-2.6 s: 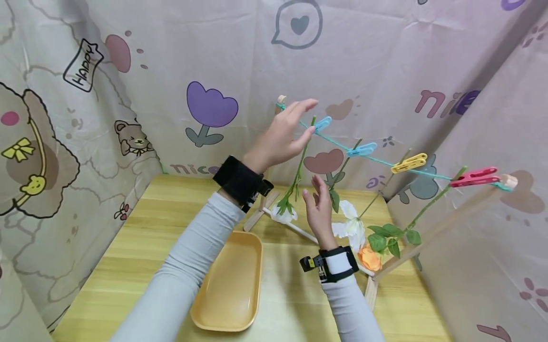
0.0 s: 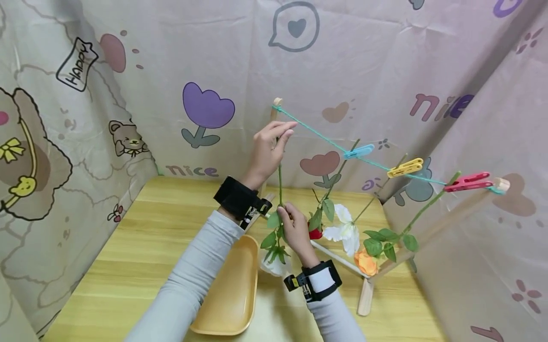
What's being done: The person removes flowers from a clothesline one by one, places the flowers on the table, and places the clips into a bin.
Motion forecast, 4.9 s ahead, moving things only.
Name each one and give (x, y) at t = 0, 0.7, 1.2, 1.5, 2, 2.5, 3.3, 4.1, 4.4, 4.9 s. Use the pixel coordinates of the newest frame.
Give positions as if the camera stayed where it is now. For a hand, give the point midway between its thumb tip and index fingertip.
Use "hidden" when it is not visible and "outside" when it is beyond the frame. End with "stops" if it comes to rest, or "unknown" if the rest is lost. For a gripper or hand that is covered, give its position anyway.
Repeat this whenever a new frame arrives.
white rose: (278, 231) (276, 287) (272, 295) stops
red rose: (324, 203) (324, 203) (324, 203) (324, 203) (324, 203) (324, 203) (324, 203) (324, 203) (324, 203) (313, 201)
left hand: (298, 124) (245, 198) (224, 272) (222, 284) (228, 294) (233, 282) (282, 202) (366, 139) (376, 138) (377, 151)
right hand: (282, 216) (283, 265) (279, 275) (279, 276) (278, 277) (278, 274) (313, 237) (349, 186) (342, 184) (329, 189)

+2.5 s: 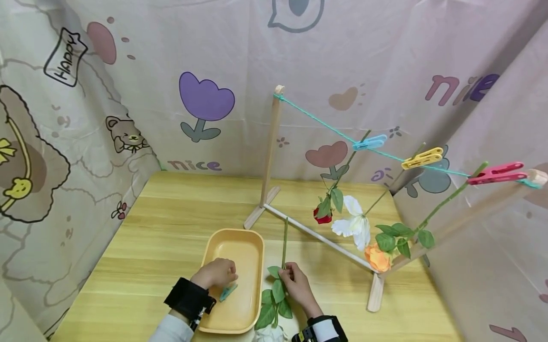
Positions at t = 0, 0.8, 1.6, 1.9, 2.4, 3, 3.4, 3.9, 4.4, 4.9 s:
red rose: (331, 192) (331, 192) (331, 192) (331, 192) (319, 204) (324, 211) (325, 215) (315, 227) (311, 232) (308, 247)
blue clothespin: (370, 143) (370, 143) (370, 143) (370, 143) (376, 145) (380, 144) (384, 133) (376, 130) (319, 152) (277, 182)
left hand: (237, 281) (286, 199) (378, 130) (390, 129) (391, 143) (391, 143) (396, 135) (388, 128) (332, 149) (287, 181)
right hand: (284, 272) (320, 236) (359, 181) (350, 179) (337, 185) (336, 189) (336, 191) (324, 203) (318, 210) (315, 223)

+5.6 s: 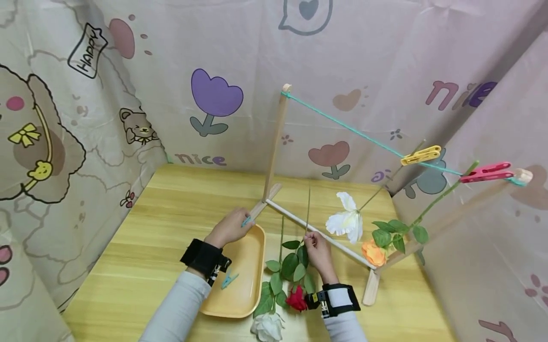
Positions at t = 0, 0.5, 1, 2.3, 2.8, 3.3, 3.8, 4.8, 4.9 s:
white lily: (352, 217) (352, 217) (352, 217) (352, 217) (352, 217) (351, 205) (347, 219) (349, 230) (348, 231)
blue clothespin: (247, 221) (241, 244) (249, 264) stops
yellow clothespin: (421, 156) (421, 156) (421, 156) (421, 156) (421, 156) (421, 156) (424, 152) (428, 151) (429, 147)
left hand: (256, 224) (248, 250) (250, 254) (331, 180) (376, 152) (405, 136) (428, 148) (439, 152) (441, 148)
right hand: (309, 242) (303, 251) (303, 253) (323, 227) (382, 206) (367, 193) (359, 200) (362, 205) (361, 206)

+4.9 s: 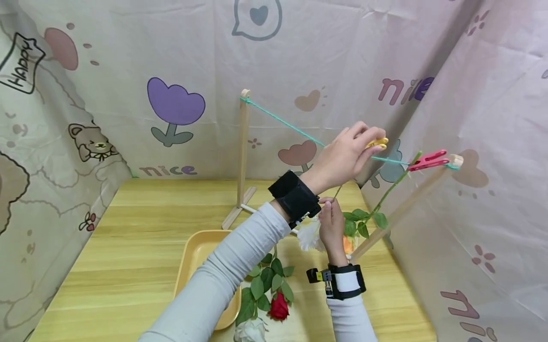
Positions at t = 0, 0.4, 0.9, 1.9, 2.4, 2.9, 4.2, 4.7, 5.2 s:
white lily: (312, 231) (310, 239) (301, 258) (289, 277) (286, 277) (283, 275) (287, 277) stops
yellow clothespin: (378, 143) (378, 142) (330, 168) hidden hidden hidden hidden hidden hidden
left hand: (390, 143) (388, 140) (339, 169) (255, 239) (239, 255) (241, 260) (332, 182) (373, 155) (411, 143)
right hand: (328, 203) (322, 212) (309, 227) (296, 247) (295, 250) (294, 253) (349, 219) (380, 213) (384, 200)

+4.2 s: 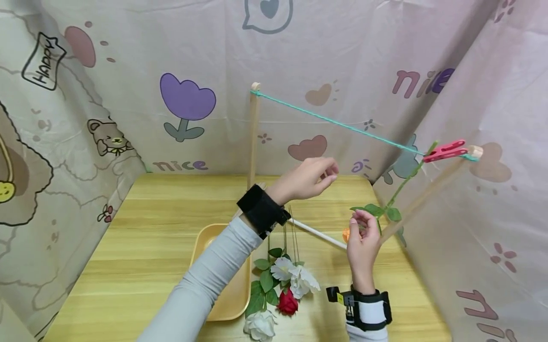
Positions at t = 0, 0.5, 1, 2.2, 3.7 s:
orange rose: (382, 212) (382, 212) (381, 210) (363, 221) hidden
left hand: (343, 177) (386, 148) (428, 134) (465, 159) unknown
right hand: (361, 216) (394, 209) (399, 196) (386, 201) unknown

